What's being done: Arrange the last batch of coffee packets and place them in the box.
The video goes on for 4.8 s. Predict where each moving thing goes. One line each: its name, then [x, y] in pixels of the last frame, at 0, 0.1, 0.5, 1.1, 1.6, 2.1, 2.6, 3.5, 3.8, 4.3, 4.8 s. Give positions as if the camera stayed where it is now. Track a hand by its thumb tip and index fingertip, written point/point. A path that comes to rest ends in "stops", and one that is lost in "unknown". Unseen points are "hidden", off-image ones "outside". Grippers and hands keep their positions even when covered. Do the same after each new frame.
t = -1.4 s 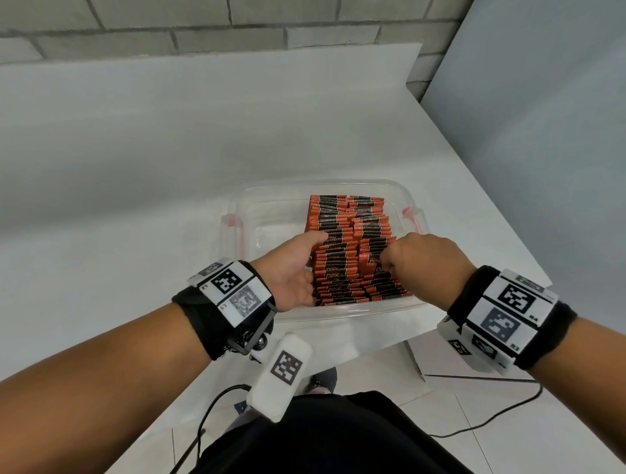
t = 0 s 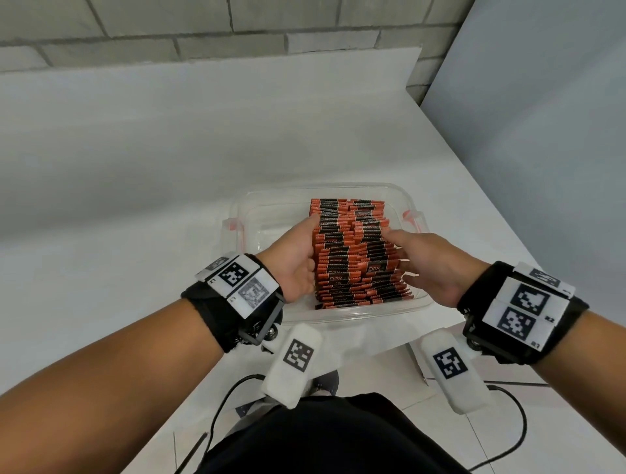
clear plastic box with red latches: [328, 252] [328, 252] [328, 252] [328, 252] [328, 252] [328, 252] [328, 252] [328, 252] [328, 252] [306, 205] [261, 140]
left hand: [334, 216]/[348, 252] [331, 214]/[348, 247] [335, 211]/[351, 241] [315, 199]/[334, 228] [313, 184]/[321, 219] [305, 208]/[294, 241] [333, 229]/[309, 261] [332, 234]/[332, 258] [233, 200]/[239, 219] [216, 242]/[211, 224] [196, 172]/[184, 164]
right hand: [379, 233]/[373, 247] [383, 221]/[383, 235] [383, 209]/[390, 224] [377, 195]/[367, 219] [374, 182]/[363, 209] [399, 208]/[396, 225] [376, 240]/[374, 248] [379, 243]/[377, 251] [454, 253]/[458, 247] [399, 240]/[401, 235] [345, 146]/[344, 147]

